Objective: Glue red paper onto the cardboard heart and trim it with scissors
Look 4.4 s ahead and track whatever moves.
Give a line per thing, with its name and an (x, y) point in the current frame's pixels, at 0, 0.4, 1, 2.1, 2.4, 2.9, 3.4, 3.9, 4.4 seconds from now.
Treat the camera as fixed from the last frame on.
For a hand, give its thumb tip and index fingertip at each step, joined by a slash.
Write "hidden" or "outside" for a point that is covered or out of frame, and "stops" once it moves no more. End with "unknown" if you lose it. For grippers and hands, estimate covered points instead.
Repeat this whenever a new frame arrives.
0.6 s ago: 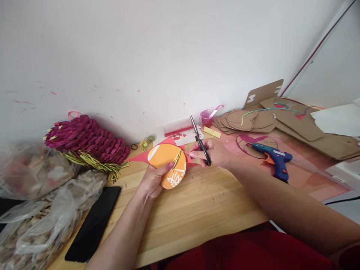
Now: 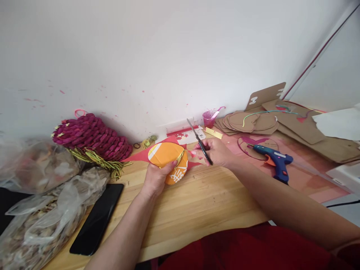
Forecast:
orange cardboard heart with red paper backing: (169, 159) (168, 157) (167, 158) (158, 156) (166, 158) (166, 159) (163, 156) stops
black-handled scissors: (201, 143) (181, 164) (172, 188) (191, 163) (192, 162) (192, 162) (191, 160) (193, 160) (194, 161)
left hand: (177, 161)/(171, 150) (178, 160)/(172, 150) (178, 158)/(174, 157) (165, 153)/(158, 146) (172, 156)/(167, 149) (172, 157)/(167, 149) (170, 155)/(164, 147) (167, 155)/(158, 146) (168, 155)/(159, 147)
right hand: (188, 156)/(195, 154) (188, 162)/(189, 164) (181, 173)/(182, 176) (179, 165)/(191, 174) (180, 163)/(190, 170) (181, 163)/(193, 169) (180, 164)/(193, 167) (182, 163)/(195, 168) (182, 163)/(196, 169)

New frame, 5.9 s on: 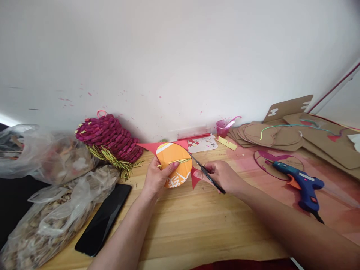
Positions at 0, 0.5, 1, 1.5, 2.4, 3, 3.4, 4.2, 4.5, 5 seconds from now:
orange cardboard heart with red paper backing: (174, 163) (178, 165) (177, 165) (179, 167) (182, 169) (182, 172) (181, 172) (183, 177) (183, 178) (184, 180)
left hand: (179, 163)/(171, 153) (182, 166)/(174, 156) (182, 167)/(175, 157) (183, 169)/(176, 157) (186, 171)/(179, 159) (185, 175)/(180, 161) (185, 175)/(180, 160) (187, 183)/(185, 166) (187, 184)/(186, 167) (187, 188)/(187, 169)
right hand: (193, 175)/(211, 179) (194, 174)/(211, 180) (195, 175)/(211, 179) (195, 175)/(215, 177) (196, 174)/(214, 176) (196, 177)/(213, 178) (196, 176)/(213, 179) (198, 178)/(213, 178) (198, 179)/(211, 180) (200, 181)/(215, 179)

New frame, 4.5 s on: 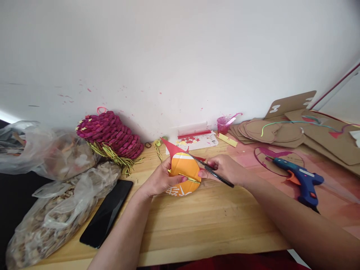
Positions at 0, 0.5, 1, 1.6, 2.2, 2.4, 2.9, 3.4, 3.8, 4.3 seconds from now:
orange cardboard heart with red paper backing: (184, 174) (185, 176) (185, 176) (184, 178) (183, 164) (183, 153) (181, 157) stops
black-handled scissors: (211, 171) (212, 171) (212, 172) (213, 172) (214, 164) (213, 158) (212, 162) stops
left hand: (188, 179)/(187, 163) (188, 183)/(188, 165) (187, 183)/(188, 164) (187, 185)/(189, 166) (171, 159)/(175, 154) (173, 154)/(175, 149) (186, 160)/(179, 151) (183, 159)/(176, 149) (185, 160)/(178, 149) (181, 158)/(174, 149)
right hand: (198, 175)/(212, 175) (200, 177)/(215, 174) (202, 178)/(218, 173) (203, 179)/(217, 175) (201, 165)/(217, 169) (200, 159)/(216, 166) (200, 161)/(214, 169) (199, 161)/(215, 168) stops

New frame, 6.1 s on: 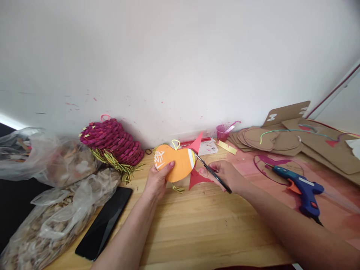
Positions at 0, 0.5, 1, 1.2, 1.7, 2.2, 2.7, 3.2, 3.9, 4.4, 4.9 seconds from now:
black-handled scissors: (211, 170) (211, 172) (212, 173) (212, 172) (213, 175) (214, 178) stops
right hand: (198, 172)/(216, 178) (198, 173)/(215, 180) (197, 174)/(217, 180) (198, 175)/(217, 180) (199, 178)/(216, 181) (200, 182)/(216, 183) (201, 181)/(217, 182) (201, 183)/(217, 182) stops

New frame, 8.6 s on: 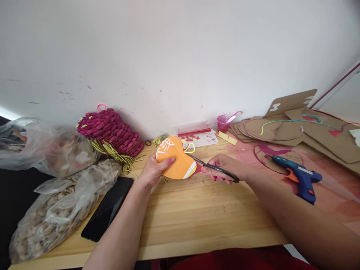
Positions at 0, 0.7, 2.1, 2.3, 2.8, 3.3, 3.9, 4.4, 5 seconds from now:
orange cardboard heart with red paper backing: (175, 159) (176, 159) (175, 154) (181, 162) (192, 153) (186, 148) (191, 154) (187, 153) (177, 149)
black-handled scissors: (214, 167) (214, 167) (211, 164) (214, 150) (218, 143) (211, 150) (200, 160) (195, 166) (210, 180)
left hand: (175, 159)/(173, 153) (176, 159)/(174, 153) (174, 154)/(170, 147) (178, 158)/(175, 145) (174, 153)/(167, 139) (183, 159)/(182, 150) (195, 173)/(196, 163) (188, 165)/(190, 164) (170, 152)/(163, 154)
right hand: (200, 172)/(215, 179) (199, 174)/(215, 181) (199, 168)/(211, 174) (201, 153)/(209, 162) (204, 149)/(209, 153) (195, 160)/(204, 157) (189, 174)/(195, 168) (193, 176)/(198, 174) (201, 189)/(214, 185)

